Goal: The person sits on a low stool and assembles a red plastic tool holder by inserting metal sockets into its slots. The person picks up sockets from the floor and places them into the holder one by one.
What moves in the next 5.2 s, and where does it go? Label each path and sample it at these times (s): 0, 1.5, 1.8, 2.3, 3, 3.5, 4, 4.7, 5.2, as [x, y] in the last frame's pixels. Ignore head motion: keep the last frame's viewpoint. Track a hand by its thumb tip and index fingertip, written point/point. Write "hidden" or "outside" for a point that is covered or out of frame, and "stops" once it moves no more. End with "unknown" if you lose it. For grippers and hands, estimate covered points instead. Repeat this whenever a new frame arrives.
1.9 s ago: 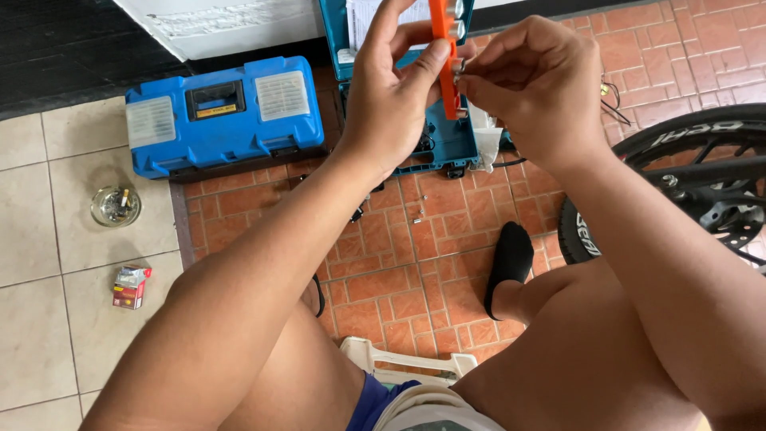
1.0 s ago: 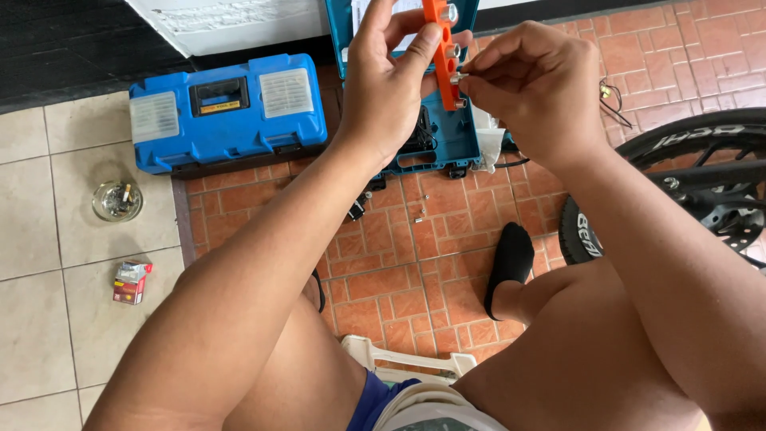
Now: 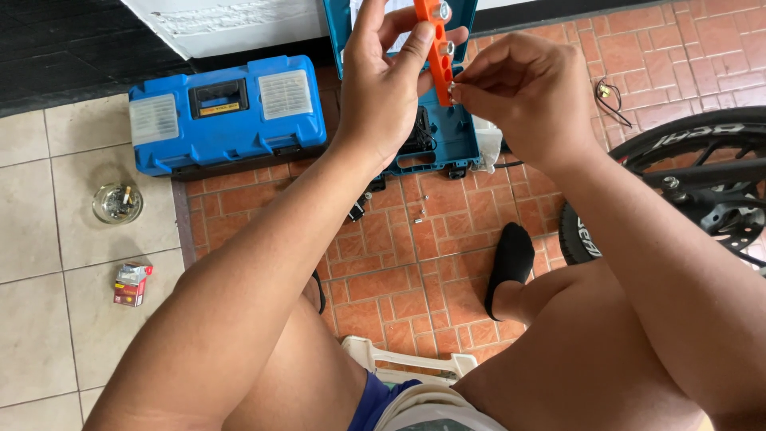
orange-red plastic socket holder: [434, 41] [441, 47] [449, 47] [451, 51] [424, 41] [412, 30] [402, 26] [397, 52] [421, 57]
small chrome socket: [454, 89] [467, 82] [464, 96] [462, 103] [455, 70] [447, 68] [444, 61] [455, 71] [463, 77]
medium chrome socket: [448, 48] [451, 39] [452, 52] [454, 59] [433, 32] [420, 31] [411, 26] [407, 58] [427, 69]
left hand: [428, 23]/outside [425, 21]/outside [429, 27]/outside [436, 28]/outside [409, 14]/outside [449, 49]/[417, 9] [441, 41]/[401, 4] [428, 64]/[393, 25] [448, 77]/[422, 19]
right hand: [451, 92]/[467, 81] [484, 65]/[438, 90] [475, 79]/[452, 100] [472, 87]/[453, 102] [455, 86]/[457, 85] [444, 80]/[450, 75] [448, 71]/[458, 71] [422, 100]/[450, 111] [468, 76]/[457, 65]

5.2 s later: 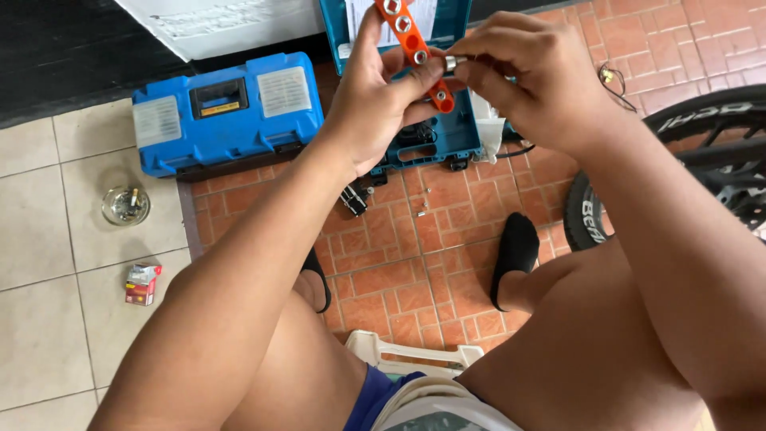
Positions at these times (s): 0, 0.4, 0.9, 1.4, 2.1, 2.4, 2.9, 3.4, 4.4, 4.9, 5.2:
orange-red plastic socket holder: [413, 46] [444, 53] [452, 61] [451, 51] [455, 46] [453, 45] [455, 50] [461, 32] [446, 34] [455, 41] [457, 41]
small chrome socket: [455, 63] [473, 57] [474, 57] [476, 56] [495, 43] hidden hidden hidden [541, 55] [545, 59] hidden
medium chrome socket: [420, 57] [450, 70] [449, 80] [454, 68] [467, 62] [467, 59] hidden hidden [485, 36] [476, 50] [480, 52]
left hand: [440, 64]/[413, 7] [461, 85]/[448, 4] [468, 95]/[457, 4] [463, 85]/outside [470, 86]/outside [473, 86]/outside [471, 94]/outside [480, 60]/outside [456, 63]/outside [468, 75]/outside [470, 75]/[464, 2]
right hand: [460, 62]/[449, 52] [478, 63]/[483, 53] [454, 81]/[446, 74] [473, 62]/[482, 50] [496, 40]/[493, 22] [521, 60]/[507, 61] [465, 71]/[484, 86] [476, 30]/[500, 68] [491, 44]/[492, 26] [480, 59]/[479, 37] [484, 60]/[479, 33]

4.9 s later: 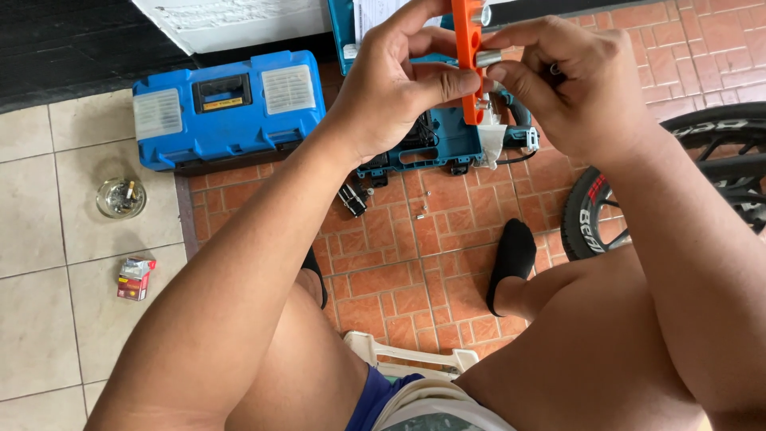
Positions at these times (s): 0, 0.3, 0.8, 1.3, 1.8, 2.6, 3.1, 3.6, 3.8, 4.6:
orange-red plastic socket holder: [468, 48] [470, 48] [474, 48] [471, 46] [440, 41] [438, 46] [444, 48] [444, 43] [441, 43] [458, 55]
small chrome socket: [555, 69] hidden hidden hidden hidden hidden hidden hidden [560, 73] [532, 78]
medium chrome socket: [487, 57] [491, 59] [505, 55] [506, 57] [484, 74] [489, 63] [501, 78] [491, 61] [484, 63] [463, 70]
left hand: [479, 81]/[473, 2] [481, 82]/[479, 10] [483, 81]/[484, 8] [475, 68]/[486, 2] [476, 62]/[479, 11] [448, 37]/[476, 0] [445, 28]/[485, 2] [484, 64]/[484, 4] [481, 69]/[476, 5] [443, 44]/[474, 18]
right hand: [491, 67]/[491, 44] [494, 67]/[491, 40] [502, 61]/[488, 39] [502, 61]/[489, 39] [483, 83]/[494, 69] [484, 72]/[495, 57] [496, 79]/[499, 65] [477, 70]/[481, 46] [474, 75]/[488, 39] [461, 77]/[466, 58]

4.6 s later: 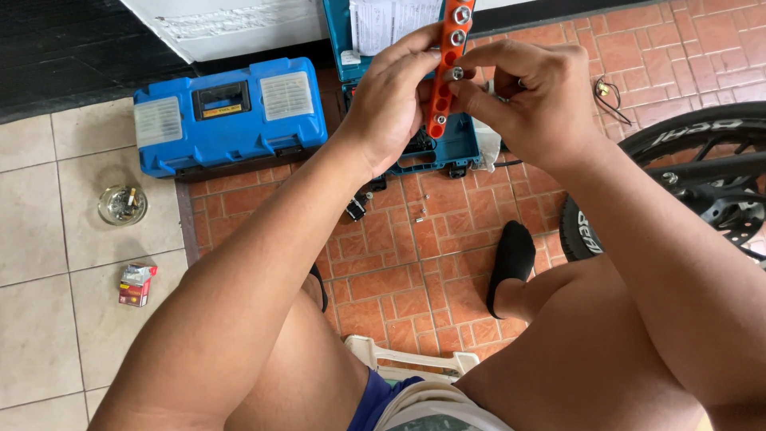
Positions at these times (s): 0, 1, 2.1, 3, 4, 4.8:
orange-red plastic socket holder: [450, 60] [438, 54] [458, 56] [460, 53] stops
small chrome socket: [523, 81] [513, 92] [499, 87] [466, 97] stops
medium chrome socket: [455, 74] [439, 69] [458, 72] [462, 67] [466, 60] [473, 66]
left hand: [435, 49]/[465, 24] [427, 55]/[451, 16] [452, 59]/[473, 20] [456, 52]/[473, 10] [456, 48]/outside [464, 60]/[462, 5]
right hand: [453, 82]/[458, 63] [516, 90]/[517, 72] [504, 102]/[501, 80] [460, 109]/[469, 91] [470, 98]/[473, 82] [466, 99]/[467, 95]

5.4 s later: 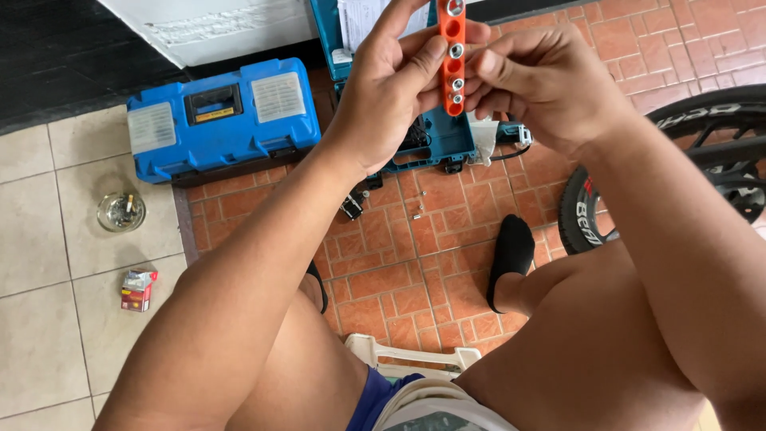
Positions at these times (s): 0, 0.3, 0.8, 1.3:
orange-red plastic socket holder: [454, 38] [452, 44] [441, 59] [400, 112]
medium chrome socket: [456, 50] [454, 60] [444, 66] [402, 109]
left hand: [448, 41]/[460, 1] [446, 52]/outside [459, 83]/[458, 52] [414, 115]/[408, 106]
right hand: [479, 63]/[463, 73] [478, 83]/[458, 78] [449, 100]/[443, 87] [485, 140]/[482, 134]

